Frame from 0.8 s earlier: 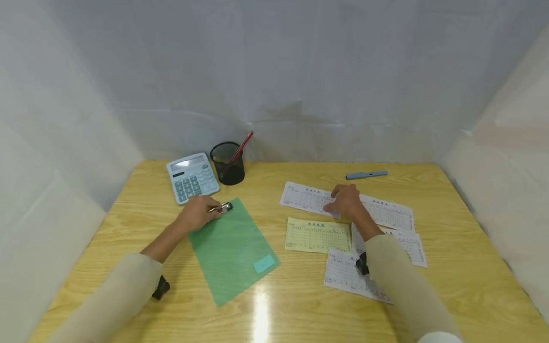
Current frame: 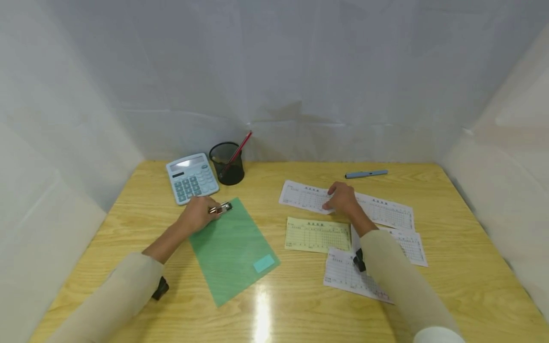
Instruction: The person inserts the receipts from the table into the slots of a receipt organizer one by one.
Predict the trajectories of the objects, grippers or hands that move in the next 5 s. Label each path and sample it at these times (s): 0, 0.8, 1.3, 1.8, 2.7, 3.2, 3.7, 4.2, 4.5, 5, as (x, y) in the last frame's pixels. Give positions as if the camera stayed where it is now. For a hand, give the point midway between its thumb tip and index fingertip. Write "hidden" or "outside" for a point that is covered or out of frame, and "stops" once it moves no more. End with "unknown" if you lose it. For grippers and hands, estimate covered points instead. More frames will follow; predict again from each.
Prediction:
white paper receipt: (310, 198) (307, 196) (299, 190) (261, 217) (226, 236) (224, 234) (222, 233) stops
right hand: (318, 199) (318, 192) (310, 185) (273, 205) (242, 221) (239, 220) (238, 219) (236, 216) (235, 216) (245, 212)

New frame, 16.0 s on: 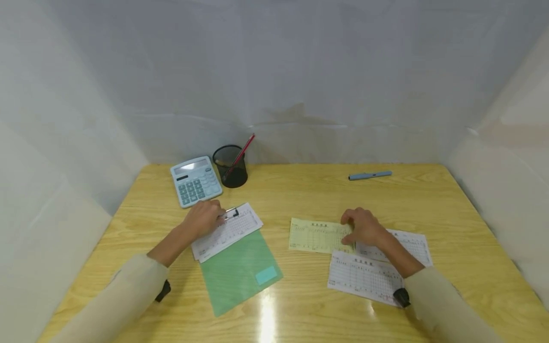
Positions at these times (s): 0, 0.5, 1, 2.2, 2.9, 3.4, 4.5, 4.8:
green clipboard: (237, 256) (236, 256) (236, 256) (245, 256) (255, 257) stops
yellow paper receipt: (322, 236) (322, 228) (318, 222) (277, 220) (252, 236) (250, 236) (246, 231) (246, 231)
left hand: (220, 217) (220, 217) (219, 216) (229, 216) (237, 218) stops
right hand: (332, 230) (330, 221) (327, 218) (286, 211) (264, 222) (261, 224) (259, 218) (259, 216)

